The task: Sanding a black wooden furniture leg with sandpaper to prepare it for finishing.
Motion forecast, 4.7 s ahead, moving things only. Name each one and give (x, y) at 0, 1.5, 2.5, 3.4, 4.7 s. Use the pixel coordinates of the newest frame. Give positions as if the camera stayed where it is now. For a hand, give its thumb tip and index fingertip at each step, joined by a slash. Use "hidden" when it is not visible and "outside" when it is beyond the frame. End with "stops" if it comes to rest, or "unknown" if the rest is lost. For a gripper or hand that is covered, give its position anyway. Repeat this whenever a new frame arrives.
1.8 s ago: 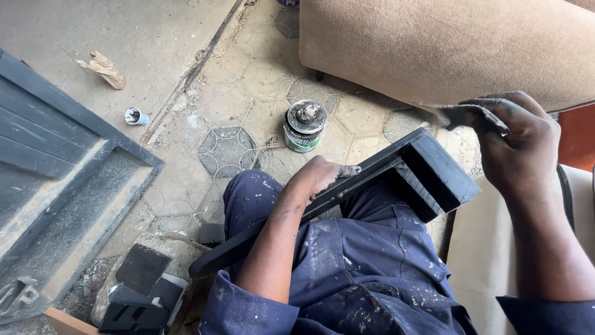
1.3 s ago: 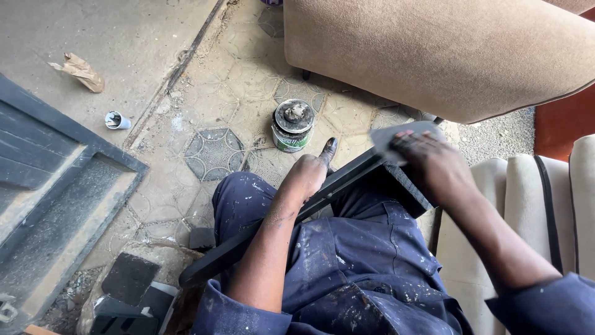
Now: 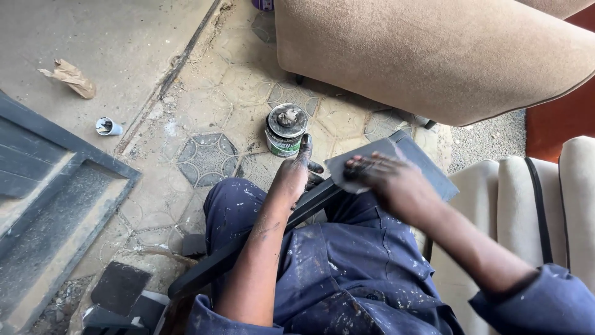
black wooden furniture leg frame: (321, 195) (327, 189) (333, 187) (324, 199) (314, 200)
folded gray sandpaper sheet: (364, 166) (370, 149) (388, 148) (354, 170) (359, 169)
left hand: (306, 142)/(317, 172) (297, 135)/(311, 162) (323, 155)/(321, 169) (316, 149)/(318, 170) (295, 139)/(309, 159)
right hand: (369, 181)/(350, 173) (382, 164)/(387, 156) (405, 170)/(387, 150) (371, 185)/(349, 174) (362, 191)/(340, 163)

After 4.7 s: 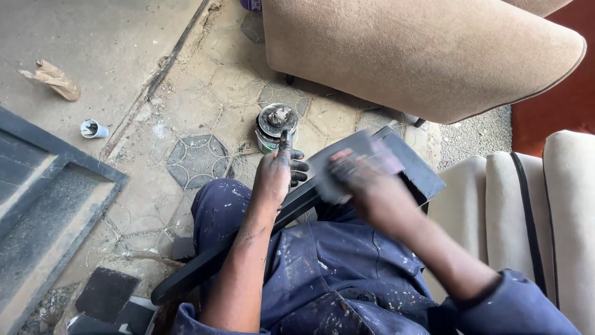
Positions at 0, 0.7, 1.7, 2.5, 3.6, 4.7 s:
black wooden furniture leg frame: (307, 197) (340, 175) (354, 170) (338, 175) (327, 180) (337, 190)
folded gray sandpaper sheet: (351, 166) (449, 190) (447, 178) (415, 176) (417, 181) (434, 231)
left hand: (288, 136)/(301, 157) (337, 178)/(321, 182) (356, 167)/(365, 150) (346, 163)/(352, 148) (346, 162)/(355, 154) (360, 170)/(370, 155)
right hand: (354, 188)/(333, 160) (432, 168)/(441, 173) (478, 155)/(454, 164) (396, 167)/(406, 162) (399, 207)/(406, 174) (430, 171)/(429, 194)

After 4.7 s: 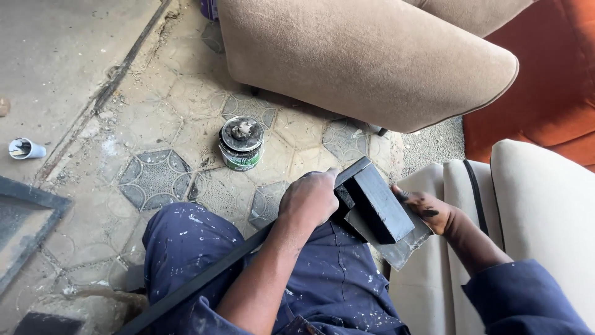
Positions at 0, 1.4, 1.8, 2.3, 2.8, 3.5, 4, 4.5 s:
black wooden furniture leg frame: (302, 209) (290, 213) (289, 211) (290, 211) (292, 213) (307, 210) (296, 187) (302, 194)
folded gray sandpaper sheet: (400, 244) hidden hidden hidden (395, 251) (405, 230) (413, 214) (370, 169)
left hand: (324, 189)/(335, 171) (318, 191)/(329, 180) (321, 195)/(330, 184) (321, 195)/(330, 184) (320, 202)/(332, 182) (335, 201)/(348, 182) (318, 174)/(321, 167) (287, 212)/(290, 210)
right hand: (395, 183)/(394, 206) (395, 232)/(387, 227) (414, 277)/(406, 272) (405, 244)/(401, 243) (400, 243)/(402, 246) (410, 218)/(395, 216) (423, 209)/(421, 210) (383, 194)/(374, 170)

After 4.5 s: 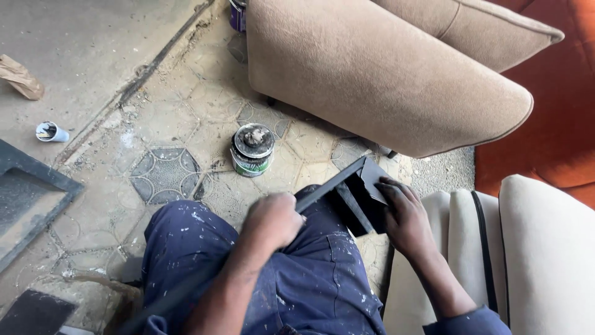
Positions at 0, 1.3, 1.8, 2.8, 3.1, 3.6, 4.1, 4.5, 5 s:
black wooden furniture leg frame: (307, 201) (298, 212) (310, 202) (308, 205) (319, 202) (325, 204) (320, 198) (319, 196) (323, 193)
folded gray sandpaper sheet: (377, 182) (330, 190) (386, 161) (348, 178) (410, 151) (380, 165) (319, 210) (389, 180) (389, 168)
left hand: (290, 217)/(293, 216) (295, 215)/(299, 213) (298, 219)/(301, 210) (306, 217)/(299, 219) (309, 219)/(302, 218) (323, 223)/(315, 214) (286, 239)/(276, 243) (298, 228)/(290, 230) (296, 234)/(289, 233)
right hand: (387, 209)/(380, 184) (340, 203)/(329, 185) (401, 171)/(387, 162) (358, 196)/(346, 182) (429, 168)/(414, 153) (371, 189)/(364, 164) (325, 234)/(314, 202) (414, 171)/(406, 170) (389, 175)/(390, 166)

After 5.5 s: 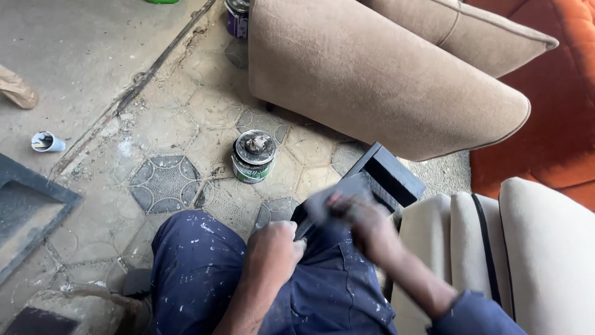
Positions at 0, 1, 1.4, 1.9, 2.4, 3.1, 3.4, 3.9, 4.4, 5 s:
black wooden furniture leg frame: (311, 214) (318, 211) (311, 215) (311, 215) (315, 207) (318, 201) (317, 198) (319, 196) (314, 203) (317, 205)
folded gray sandpaper sheet: (337, 201) (345, 224) (346, 183) (356, 170) (371, 220) (368, 182) (359, 192) (356, 183) (352, 184) (360, 184)
left hand: (299, 243)/(293, 248) (291, 246)/(287, 253) (292, 246)/(286, 252) (291, 245)/(286, 250) (293, 236)/(286, 239) (294, 233)/(283, 238) (292, 232)/(281, 239) (292, 234)/(280, 227) (291, 231)/(282, 235) (295, 234)/(284, 239)
right hand: (356, 221)/(345, 207) (366, 225)/(354, 206) (349, 208)/(340, 187) (354, 195)/(334, 174) (381, 205)/(377, 197) (378, 196)/(370, 182) (355, 199)/(348, 181) (342, 190)/(335, 179) (343, 199)/(336, 197) (354, 194)/(344, 191)

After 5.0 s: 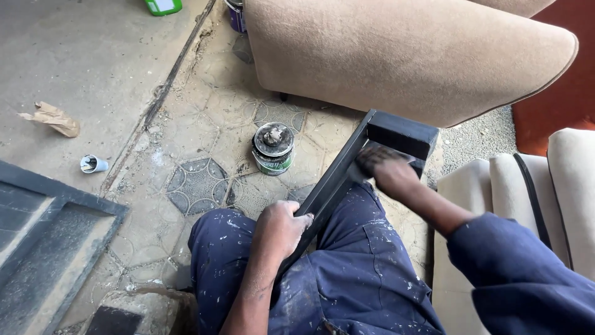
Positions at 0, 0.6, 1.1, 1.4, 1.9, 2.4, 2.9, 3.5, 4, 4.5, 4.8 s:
black wooden furniture leg frame: (330, 188) (330, 189) (329, 184) (333, 182) (329, 182) (318, 183) (320, 181) (311, 180) (326, 181) (334, 181) (330, 178)
folded gray sandpaper sheet: (377, 160) (365, 174) (344, 200) (341, 205) (337, 207) (331, 209) (330, 213) (326, 213) (340, 210) (340, 198) (351, 182)
left hand: (311, 219)/(302, 224) (310, 219)/(302, 224) (314, 202)/(299, 217) (315, 203)/(307, 205) (297, 195)/(293, 203) (289, 204)/(291, 207) (288, 210)/(291, 208) (278, 209)/(281, 207) (293, 208)/(298, 207) (305, 197)/(304, 206) (302, 201)/(303, 206)
right hand: (371, 171)/(360, 170) (370, 188)/(352, 184) (343, 220)/(333, 212) (337, 223)/(327, 214) (338, 228)/(325, 218) (350, 212)/(349, 198) (328, 214)/(349, 191) (318, 218)/(331, 204) (318, 217)/(323, 222) (316, 213)/(327, 218) (330, 200)/(338, 202)

